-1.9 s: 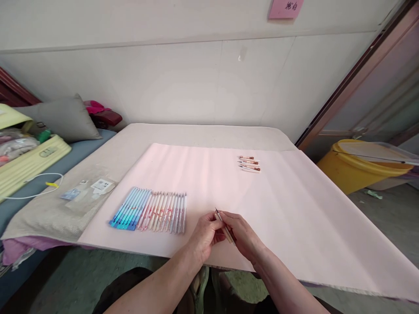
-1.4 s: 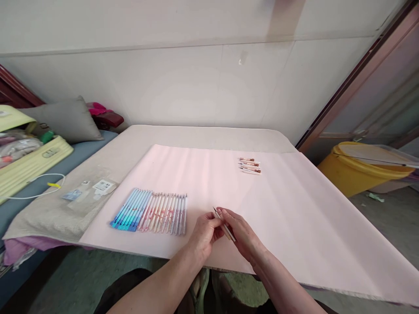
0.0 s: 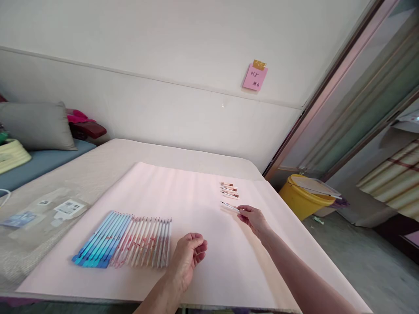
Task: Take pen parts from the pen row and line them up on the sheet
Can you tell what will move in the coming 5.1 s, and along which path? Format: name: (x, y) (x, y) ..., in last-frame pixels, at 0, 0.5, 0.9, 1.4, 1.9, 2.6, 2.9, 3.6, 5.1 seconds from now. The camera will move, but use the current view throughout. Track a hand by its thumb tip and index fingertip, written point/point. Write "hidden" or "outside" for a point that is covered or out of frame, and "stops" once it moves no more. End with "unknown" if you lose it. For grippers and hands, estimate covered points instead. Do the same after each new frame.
pale lavender pen: (169, 242) (169, 242) (169, 242) (169, 242) (169, 242) (199, 237) (207, 233) (201, 235) (201, 238)
left hand: (204, 237)/(201, 237) (204, 241)/(203, 240) (206, 242)/(204, 241) (207, 243)/(206, 242) (194, 248)/(197, 238) (200, 238)/(196, 220) (204, 232)/(203, 227) (201, 229)/(201, 233) (192, 221)/(187, 225)
right hand: (238, 210)/(239, 208) (238, 201)/(238, 200) (240, 199)/(239, 198) (230, 207)/(228, 206) (209, 251)/(206, 253) (209, 245)/(202, 242) (212, 239)/(205, 244) (207, 242)/(206, 254) (207, 244)/(209, 255)

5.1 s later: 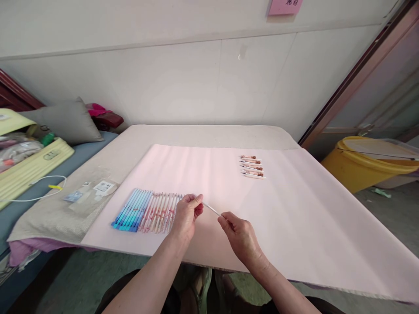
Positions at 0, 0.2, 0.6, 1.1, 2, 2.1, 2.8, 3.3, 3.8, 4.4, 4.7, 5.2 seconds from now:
pale lavender pen: (215, 212) (214, 209) (219, 211) (230, 207) (225, 222) (224, 222) (217, 215) (231, 203) (255, 181) stops
left hand: (203, 196)/(199, 200) (197, 193)/(193, 197) (203, 196)/(201, 200) (208, 201)/(207, 203) (227, 221)/(226, 219) (228, 222)/(229, 221) (220, 213)/(219, 214) (222, 213)/(220, 213) (224, 217)/(222, 217) stops
right hand: (220, 218)/(223, 228) (222, 216)/(225, 227) (226, 213)/(231, 219) (237, 210)/(239, 211) (230, 213)/(225, 210) (227, 215)/(224, 212) (222, 215)/(218, 210) (237, 208)/(233, 200) (261, 182)/(257, 179) (268, 184)/(263, 177) (273, 190)/(269, 191) (267, 185)/(263, 182)

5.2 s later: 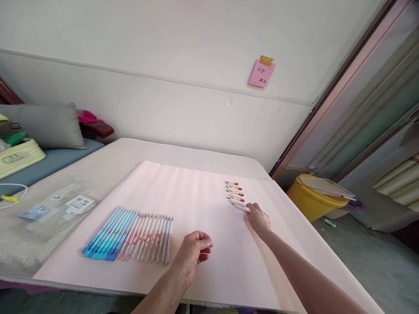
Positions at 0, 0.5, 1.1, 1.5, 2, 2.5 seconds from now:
left hand: (212, 240)/(210, 240) (214, 256)/(215, 245) (211, 295)/(214, 266) outside/(212, 285) outside/(210, 283) outside/(209, 279)
right hand: (248, 211)/(245, 208) (236, 258)/(235, 238) (233, 269)/(234, 249) (229, 293)/(231, 262) (232, 290)/(229, 260) (234, 293)/(230, 265)

